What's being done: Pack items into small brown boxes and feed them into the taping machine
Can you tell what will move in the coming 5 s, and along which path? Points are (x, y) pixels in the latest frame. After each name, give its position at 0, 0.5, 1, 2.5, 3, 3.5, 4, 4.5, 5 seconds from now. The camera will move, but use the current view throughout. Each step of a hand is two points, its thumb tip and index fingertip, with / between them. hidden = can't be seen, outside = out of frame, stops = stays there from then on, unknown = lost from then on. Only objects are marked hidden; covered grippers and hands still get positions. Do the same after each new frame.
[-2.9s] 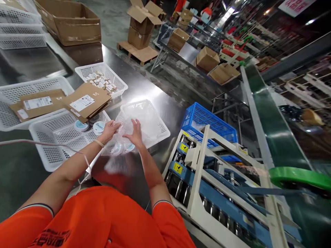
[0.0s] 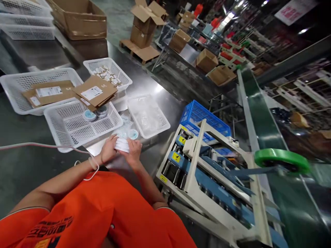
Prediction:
stack of round white tins with blue labels: (122, 145) (134, 149) (133, 141) hidden hidden hidden hidden hidden hidden
stack of round white tins with blue labels: (90, 115) (90, 115) (90, 115) (90, 115) (90, 115) (90, 116) (114, 133) (123, 136) (128, 141)
clear plastic bag: (122, 143) (132, 148) (131, 143) hidden hidden hidden hidden hidden hidden
clear plastic bag: hidden hidden hidden (85, 144) (76, 150) (87, 143) (113, 136) (123, 136) (128, 139)
left hand: (115, 149)/(121, 140) (128, 155)/(135, 144) (131, 144)/(133, 137) (71, 146)/(71, 146) (52, 159)/(61, 159) (70, 149)/(73, 144) (104, 140)/(106, 133) (116, 140)/(119, 130) (122, 148)/(130, 136)
right hand: (120, 148)/(125, 141) (129, 155)/(133, 143) (156, 117)/(156, 118) unknown

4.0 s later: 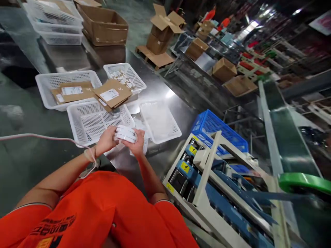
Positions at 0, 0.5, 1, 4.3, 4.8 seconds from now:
stack of round white tins with blue labels: (126, 134) (134, 138) (138, 144) (153, 150) (153, 150)
clear plastic bag: (124, 137) (134, 139) (138, 142) (154, 150) (154, 150)
clear plastic bag: hidden hidden hidden (92, 120) (97, 125)
left hand: (116, 140)/(119, 134) (127, 142)/(131, 133) (132, 150)/(140, 140) (82, 122)/(84, 123) (93, 131)/(95, 135)
right hand: (120, 140)/(129, 131) (131, 143)/(139, 136) (140, 150)/(143, 143) (113, 113)/(116, 113) unknown

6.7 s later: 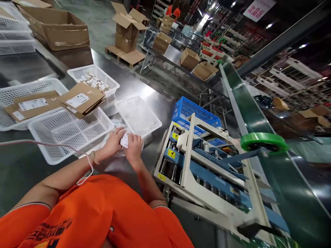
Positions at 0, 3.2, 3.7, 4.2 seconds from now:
white basket of small packets: (94, 81) (123, 101) (119, 103) (119, 103)
stack of flat brown boxes: (81, 100) (100, 102) (111, 101) (111, 101)
stack of round white tins with blue labels: (140, 147) (140, 147) (140, 146) (136, 132)
clear plastic bag: (138, 145) (138, 145) (139, 145) (135, 131)
bagged round white tins: hidden (124, 150) (124, 150) (124, 140)
left hand: (119, 144)/(127, 133) (91, 109)/(89, 109) (62, 124)/(49, 119) (52, 139)/(37, 134)
right hand: (124, 141)/(125, 135) (131, 121)/(128, 120) (127, 151)/(141, 144) (118, 141)/(130, 135)

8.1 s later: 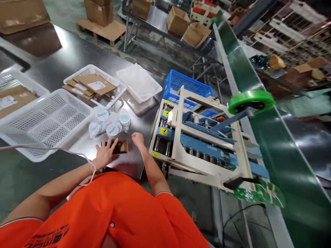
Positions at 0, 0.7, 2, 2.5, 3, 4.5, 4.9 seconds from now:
bagged round white tins: (113, 129) (127, 135) hidden hidden hidden hidden hidden
small brown box: (119, 147) (121, 146) (131, 146) (122, 142) (120, 142) (132, 138) (146, 122)
black machine crank handle: (238, 183) (238, 183) (238, 183) (238, 183) (238, 183) (238, 183) (248, 181)
left hand: (116, 154)/(116, 139) (122, 150)/(120, 139) (129, 154)/(129, 150) (123, 150)/(122, 148) (123, 149)/(122, 147) (126, 143)/(127, 130) (143, 126)/(141, 115)

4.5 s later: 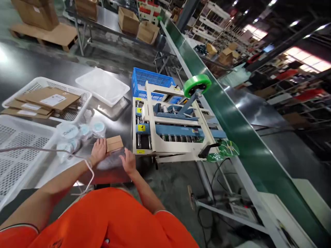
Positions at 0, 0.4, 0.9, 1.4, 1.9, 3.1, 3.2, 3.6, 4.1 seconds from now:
small brown box: (113, 144) (123, 124) (128, 120) (130, 117) (133, 117) (135, 117) (137, 118) hidden hidden
black machine crank handle: (208, 149) (213, 147) (204, 147) (209, 157) (213, 166) (198, 151) (201, 159) stops
left hand: (109, 152)/(105, 139) (121, 128)/(116, 119) (124, 125)/(122, 115) (127, 122)/(126, 112) (130, 121)/(129, 111) (136, 123)/(134, 111) (138, 124)/(134, 109) (122, 130)/(118, 119) (114, 152)/(117, 145)
right hand: (119, 155)/(122, 148) (205, 140)/(216, 141) (202, 140)/(201, 142) unknown

